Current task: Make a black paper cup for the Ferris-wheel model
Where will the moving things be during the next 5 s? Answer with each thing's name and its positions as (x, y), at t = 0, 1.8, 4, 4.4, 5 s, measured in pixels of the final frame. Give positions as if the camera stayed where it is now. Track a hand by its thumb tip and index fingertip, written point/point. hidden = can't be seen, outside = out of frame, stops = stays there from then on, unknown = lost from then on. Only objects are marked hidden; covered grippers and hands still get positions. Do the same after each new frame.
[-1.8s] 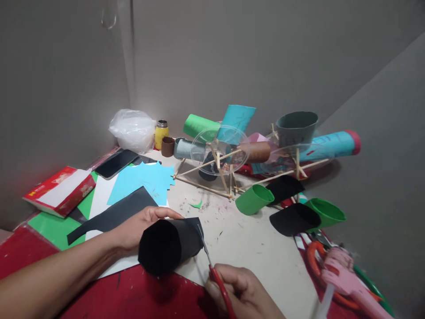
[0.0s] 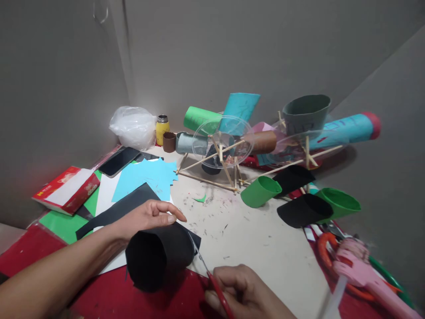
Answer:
black paper cup: (161, 255) hidden (173, 208) (177, 218) (184, 233)
red-handled scissors: (210, 276) (215, 261) hidden (251, 260) outside
right hand: (197, 298)/(231, 308) (199, 272)/(229, 291) unknown

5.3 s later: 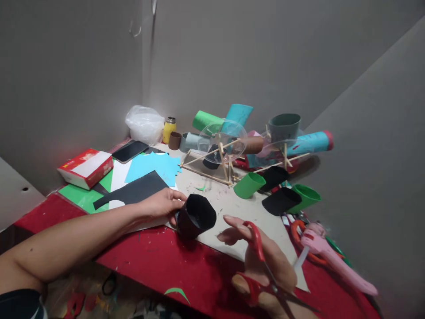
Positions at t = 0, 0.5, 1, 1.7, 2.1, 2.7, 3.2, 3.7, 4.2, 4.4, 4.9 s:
black paper cup: (195, 217) (206, 212) (203, 208) (199, 211) (195, 214) (206, 201) (196, 214) (165, 200) (163, 203) (170, 214) (168, 218)
red-handled scissors: (266, 276) (244, 244) (242, 221) (229, 226) (217, 238) (227, 215) (204, 241) (228, 218) (197, 234) (198, 232) (211, 218)
left hand: (195, 207)/(193, 211) (191, 190)/(194, 202) (185, 187)/(193, 185) (183, 181)/(198, 194) (178, 180)/(197, 200) (191, 199)/(192, 191) (188, 195)/(194, 196) (175, 180)/(183, 185) (172, 180)/(179, 186) (177, 186)/(189, 197) (180, 191)/(188, 203)
right hand: (237, 281)/(243, 228) (221, 251)/(225, 223) (223, 230)/(218, 218) (208, 239)/(205, 220) (202, 256)/(196, 223) (208, 224)/(206, 212) (198, 258)/(197, 230) (215, 229)/(217, 233) (194, 247)/(214, 255) (194, 244)/(208, 256) (202, 224)/(215, 241)

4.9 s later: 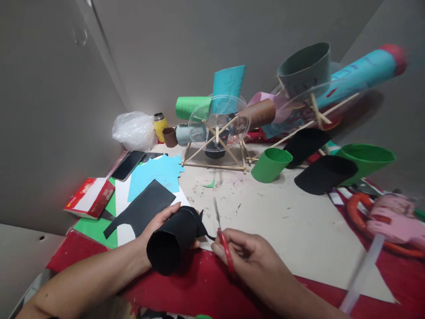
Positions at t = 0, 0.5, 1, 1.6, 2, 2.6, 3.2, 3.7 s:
black paper cup: (173, 240) (179, 251) (189, 265) (168, 233) (172, 232) (176, 228) (181, 232) (184, 222)
red-handled scissors: (220, 233) (218, 230) (223, 227) (214, 249) (217, 245) (212, 241) (210, 241) (208, 239)
left hand: (181, 203)/(192, 215) (186, 208)/(201, 220) (197, 222)/(212, 237) (171, 200)/(189, 216) (172, 200)/(187, 212) (172, 202)/(181, 210) (175, 205)/(182, 215) (179, 212)/(185, 218)
right hand: (209, 244)/(230, 262) (214, 244)/(226, 252) (217, 241)/(226, 250) (210, 270)/(234, 273) (211, 267)/(232, 270) (202, 254)/(224, 269) (199, 259)/(222, 269) (198, 253)/(219, 267)

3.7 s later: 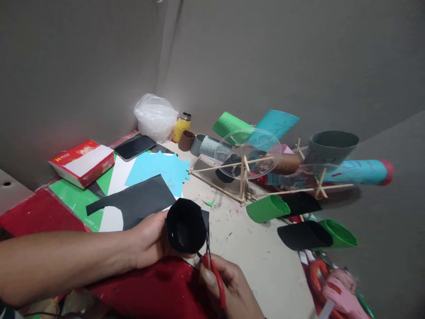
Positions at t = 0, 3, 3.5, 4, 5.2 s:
black paper cup: (187, 228) (185, 237) (182, 237) (182, 241) (180, 242)
left hand: (183, 215)/(190, 224) (193, 218)/(191, 222) (193, 218)/(190, 222) (193, 221)/(188, 226) (189, 207)/(205, 235)
right hand: (201, 267)/(208, 285) (205, 268)/(218, 292) (205, 271)/(220, 297) (205, 271)/(222, 298) (201, 277)/(220, 296)

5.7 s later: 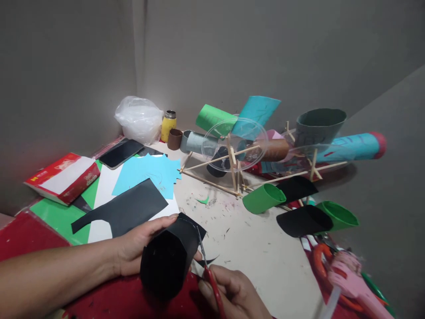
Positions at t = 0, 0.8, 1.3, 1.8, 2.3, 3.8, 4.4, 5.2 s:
black paper cup: (169, 257) (168, 261) (163, 260) (161, 260) hidden (160, 262) (159, 263) (157, 265)
red-handled scissors: (207, 268) (206, 268) (204, 270) (203, 270) (203, 274) (201, 271) (201, 273) (201, 274)
left hand: (180, 214)/(199, 243) (179, 215)/(194, 250) (177, 212)/(191, 252) (178, 212)/(190, 256) unknown
right hand: (197, 283)/(221, 303) (193, 292)/(220, 303) (191, 298)/(220, 306) (190, 297)/(218, 307) (189, 298)/(217, 307) (195, 291)/(218, 303) (194, 290)/(214, 304) (195, 293)/(212, 305)

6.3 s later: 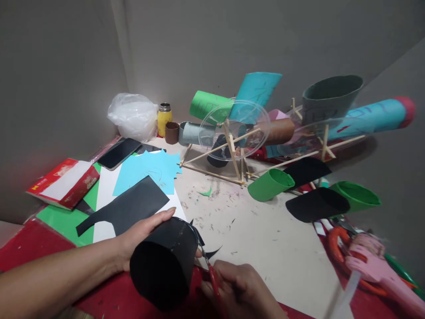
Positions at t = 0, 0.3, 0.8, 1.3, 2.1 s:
black paper cup: (164, 262) (161, 265) (161, 268) (158, 266) (160, 270)
red-handled scissors: (209, 268) (207, 266) (206, 268) (214, 261) (206, 269)
right hand: (203, 286)/(226, 298) (205, 292)/(226, 297) (204, 290)/(216, 301) (204, 277)/(200, 285) (207, 287)/(218, 301)

